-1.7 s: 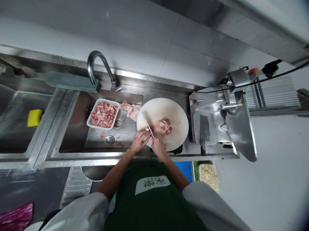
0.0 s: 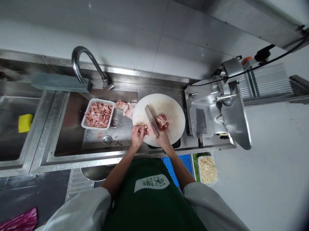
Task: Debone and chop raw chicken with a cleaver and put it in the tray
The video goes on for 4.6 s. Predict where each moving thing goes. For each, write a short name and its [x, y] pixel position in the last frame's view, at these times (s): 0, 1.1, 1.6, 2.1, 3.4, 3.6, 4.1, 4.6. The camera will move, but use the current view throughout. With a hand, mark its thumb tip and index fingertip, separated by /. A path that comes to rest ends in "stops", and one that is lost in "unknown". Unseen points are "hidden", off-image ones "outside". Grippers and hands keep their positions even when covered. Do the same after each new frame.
steel cleaver: [152, 121] [176, 116] [170, 135] [155, 137] [157, 125] [154, 110] [145, 116] [145, 108]
raw chicken meat pieces: [162, 122] [160, 122] [156, 121] [153, 120] [157, 122] [161, 121] [145, 123] [149, 124]
left hand: [143, 127]/[143, 127] [155, 124]/[159, 121] [156, 120]/[154, 119] [146, 116]/[142, 117] [142, 121]/[139, 116] [122, 124]/[121, 124] [145, 127]/[145, 126] [144, 126]/[146, 125]
right hand: [156, 133]/[156, 130] [173, 129]/[171, 133] [174, 151]/[173, 156] [164, 150]/[163, 149] [162, 138]/[162, 138] [157, 129]/[158, 125] [150, 133]/[149, 129] [150, 118]/[152, 119]

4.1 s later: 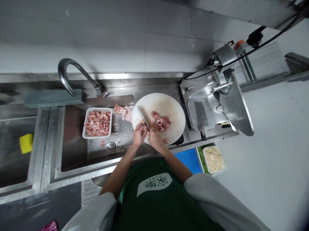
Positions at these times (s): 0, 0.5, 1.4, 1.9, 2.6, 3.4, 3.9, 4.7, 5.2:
steel cleaver: [144, 119] [142, 111] [147, 123] [152, 113] [141, 111] [134, 114] [173, 110] [156, 130] [151, 113]
raw chicken meat pieces: [145, 126] [149, 127] [148, 132] [148, 130] [146, 132] [143, 129] [157, 121] [150, 115] [144, 124]
left hand: [145, 129]/[146, 129] [144, 129]/[146, 128] [148, 135]/[149, 133] [141, 136]/[139, 134] [138, 137]/[136, 135] [143, 131]/[144, 129] [155, 116]/[155, 114] [146, 118]/[143, 119] [137, 130]/[134, 133]
right hand: [151, 135]/[150, 131] [149, 120]/[151, 120] [154, 134]/[154, 132] [158, 131]/[159, 129] [150, 128]/[150, 126] [144, 129]/[144, 129] [175, 124]/[173, 125] [163, 140]/[163, 141] [161, 131]/[161, 131]

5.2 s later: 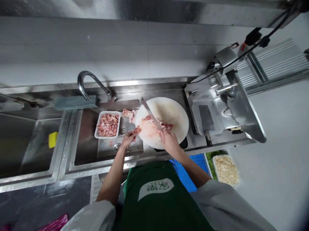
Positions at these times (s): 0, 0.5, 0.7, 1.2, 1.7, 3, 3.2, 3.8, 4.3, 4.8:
steel cleaver: [152, 116] [156, 129] [156, 130] [149, 129] [171, 122] [151, 124] [178, 123] [184, 135] [158, 135] [150, 108]
raw chicken meat pieces: [146, 126] [146, 127] [152, 132] [161, 127] [157, 128] [160, 127] [162, 127] [158, 127] [162, 127] [162, 127]
left hand: [139, 131]/[137, 134] [144, 132]/[144, 131] [153, 139]/[152, 136] [140, 142]/[142, 142] [153, 138]/[155, 134] [150, 137]/[152, 137] [160, 128]/[161, 126] [152, 118]/[151, 117] [143, 120]/[143, 119] [134, 140]/[135, 137]
right hand: [161, 133]/[161, 132] [163, 140]/[164, 139] [164, 141]/[164, 141] [154, 141]/[155, 140] [174, 138]/[175, 136] [158, 138]/[159, 135] [180, 138]/[180, 137] [188, 151]/[186, 150] [165, 147]/[165, 147] [159, 132]/[160, 129]

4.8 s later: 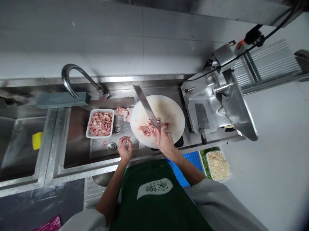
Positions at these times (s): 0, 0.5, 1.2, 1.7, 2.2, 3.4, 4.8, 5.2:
steel cleaver: [146, 107] [145, 123] [147, 117] [139, 114] [154, 123] [139, 128] [156, 129] [156, 128]
raw chicken meat pieces: [149, 129] [145, 132] [146, 131] [143, 134] [149, 129] [157, 124] [157, 124] [151, 130]
left hand: [129, 140]/[131, 137] [139, 133]/[143, 132] [135, 142]/[131, 140] [135, 144]/[130, 145] [149, 135]/[147, 136] [142, 141]/[142, 140] unknown
right hand: [155, 132]/[156, 129] [153, 134]/[153, 133] [156, 132]/[157, 131] [148, 133]/[150, 132] [161, 133]/[162, 131] [147, 138]/[147, 138] [162, 142]/[162, 142] [163, 141]/[162, 142]

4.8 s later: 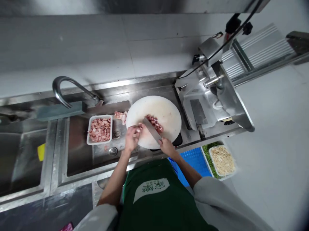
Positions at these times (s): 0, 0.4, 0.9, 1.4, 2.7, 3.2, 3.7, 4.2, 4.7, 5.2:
steel cleaver: [152, 130] [151, 129] [142, 126] hidden [141, 129] [135, 118] [142, 131] [134, 133] [154, 116] [178, 129]
raw chicken meat pieces: [154, 123] [147, 131] [147, 127] [147, 127] [147, 127] [147, 127] [147, 127] [147, 127] [147, 127] [160, 125]
right hand: [159, 142]/[159, 142] [158, 141]/[159, 142] [150, 137]/[151, 137] unknown

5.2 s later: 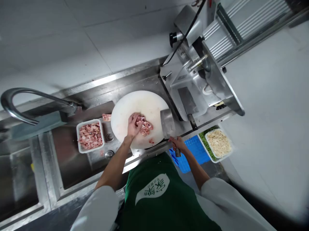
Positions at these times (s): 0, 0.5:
left hand: [140, 122]/[138, 115] [140, 129]/[136, 122]

